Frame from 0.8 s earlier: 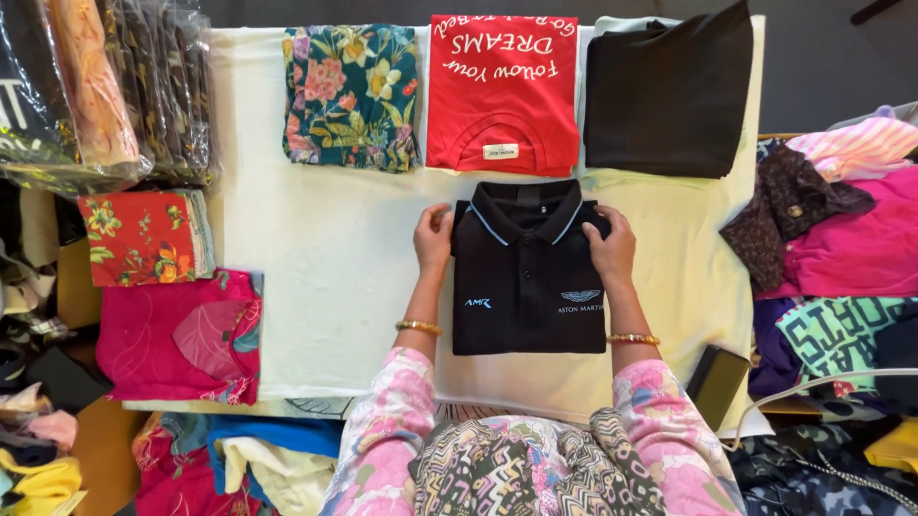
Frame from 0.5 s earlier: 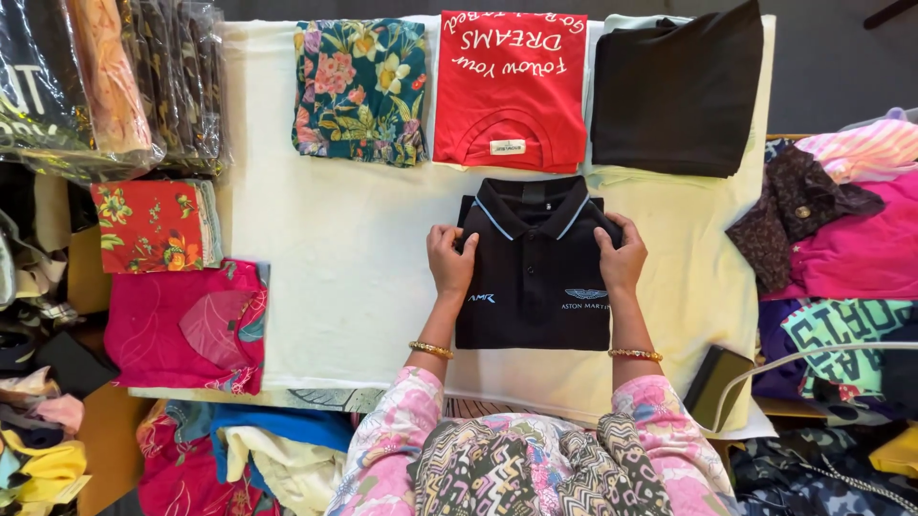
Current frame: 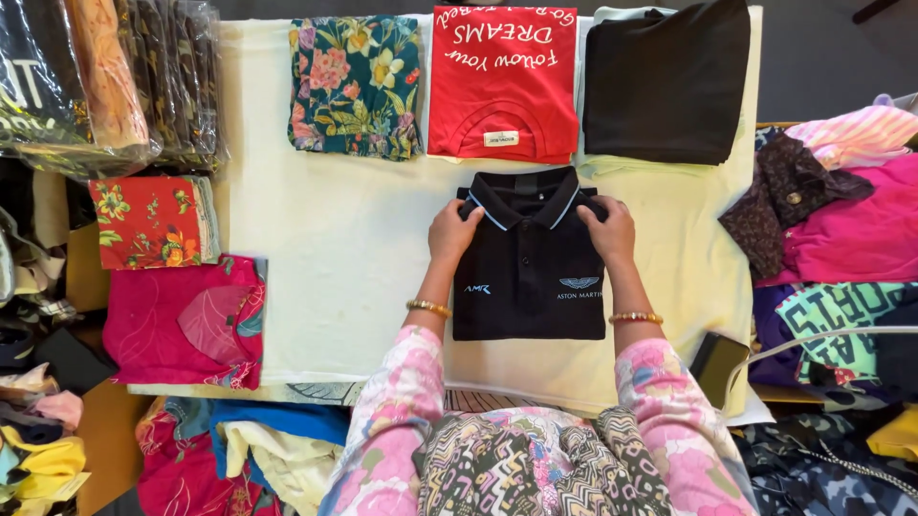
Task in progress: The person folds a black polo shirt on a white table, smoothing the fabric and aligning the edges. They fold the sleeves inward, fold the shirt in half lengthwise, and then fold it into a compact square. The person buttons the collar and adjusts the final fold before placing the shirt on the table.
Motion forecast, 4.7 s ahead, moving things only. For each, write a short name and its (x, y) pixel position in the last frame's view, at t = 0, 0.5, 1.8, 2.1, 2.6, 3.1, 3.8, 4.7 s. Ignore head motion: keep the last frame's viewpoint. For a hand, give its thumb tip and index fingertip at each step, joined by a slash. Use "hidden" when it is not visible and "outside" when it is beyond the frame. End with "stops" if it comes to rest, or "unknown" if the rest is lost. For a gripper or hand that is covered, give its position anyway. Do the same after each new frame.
left hand: (479, 208)/(462, 203) (473, 212)/(466, 206) (462, 192)/(456, 189) (475, 221)/(479, 216) (592, 302)/(605, 278) (583, 305)/(602, 278) (471, 297)/(452, 279) (463, 309)/(450, 291)
right hand: (583, 207)/(597, 198) (594, 213)/(607, 202) (495, 288)/(492, 266) (563, 240)/(564, 238) (607, 197)/(601, 203) (608, 189)/(612, 189) (593, 292)/(603, 283) (593, 300)/(603, 303)

